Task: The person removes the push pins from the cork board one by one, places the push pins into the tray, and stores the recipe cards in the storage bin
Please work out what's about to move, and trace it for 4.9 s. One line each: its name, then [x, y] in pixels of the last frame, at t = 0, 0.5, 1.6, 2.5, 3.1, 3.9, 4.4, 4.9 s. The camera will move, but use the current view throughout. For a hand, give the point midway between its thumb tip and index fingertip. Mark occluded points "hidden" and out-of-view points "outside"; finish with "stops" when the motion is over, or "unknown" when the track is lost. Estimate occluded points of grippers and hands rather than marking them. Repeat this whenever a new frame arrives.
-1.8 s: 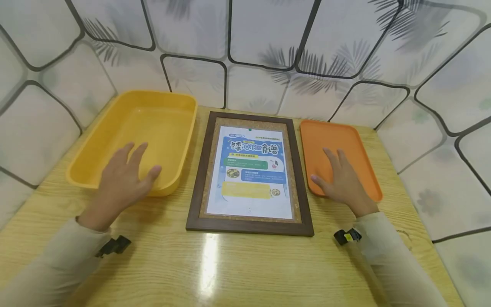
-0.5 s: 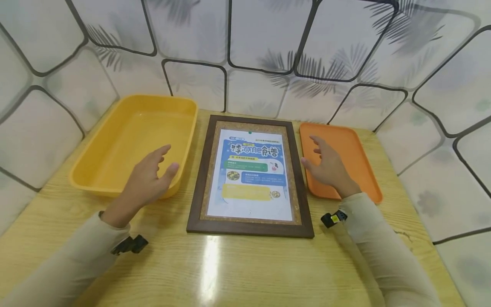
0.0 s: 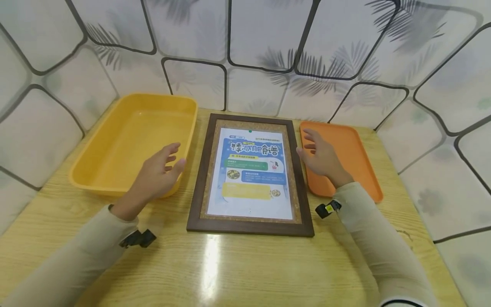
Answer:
left hand: [183, 152] [191, 153] [199, 154] [206, 156] [210, 159] [212, 170] stops
right hand: [300, 139] [295, 132] [283, 125] [273, 124] [266, 124] [258, 125] [253, 128] [251, 131]

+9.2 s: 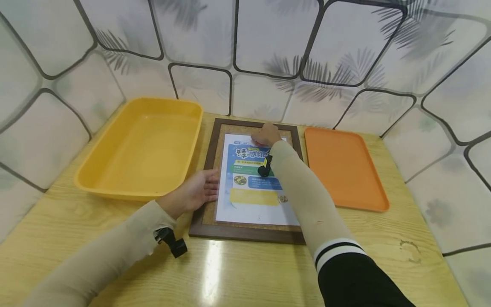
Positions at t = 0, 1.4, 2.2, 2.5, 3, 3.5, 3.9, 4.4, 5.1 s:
green push pin: hidden [257, 139] [260, 140] [262, 141] [267, 139] [271, 139] [276, 140] [280, 138] [285, 135]
laminated blue and white recipe card: [257, 177] [257, 177] [258, 177] [258, 177] [258, 176] [258, 176] [259, 175] [257, 171] [255, 165]
left hand: [219, 175] [218, 175] [219, 175] [223, 175] [221, 182] [222, 184] [222, 182] [219, 179] [216, 174]
right hand: [258, 140] [257, 139] [259, 139] [261, 137] [266, 136] [270, 137] [276, 136] [279, 138] [285, 135]

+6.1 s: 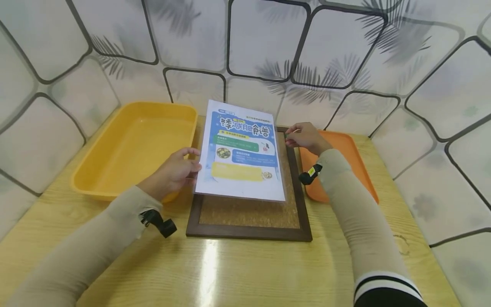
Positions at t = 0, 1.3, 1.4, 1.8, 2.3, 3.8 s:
green push pin: [286, 137] [298, 140] [299, 140] [302, 141] [308, 144] [323, 156]
laminated blue and white recipe card: [241, 148] [212, 132] [209, 132] [203, 130] [197, 130] [168, 126]
left hand: [201, 159] [171, 146] [169, 145] [164, 143] [156, 144] [127, 143]
right hand: [287, 135] [299, 138] [300, 138] [303, 140] [309, 141] [323, 151]

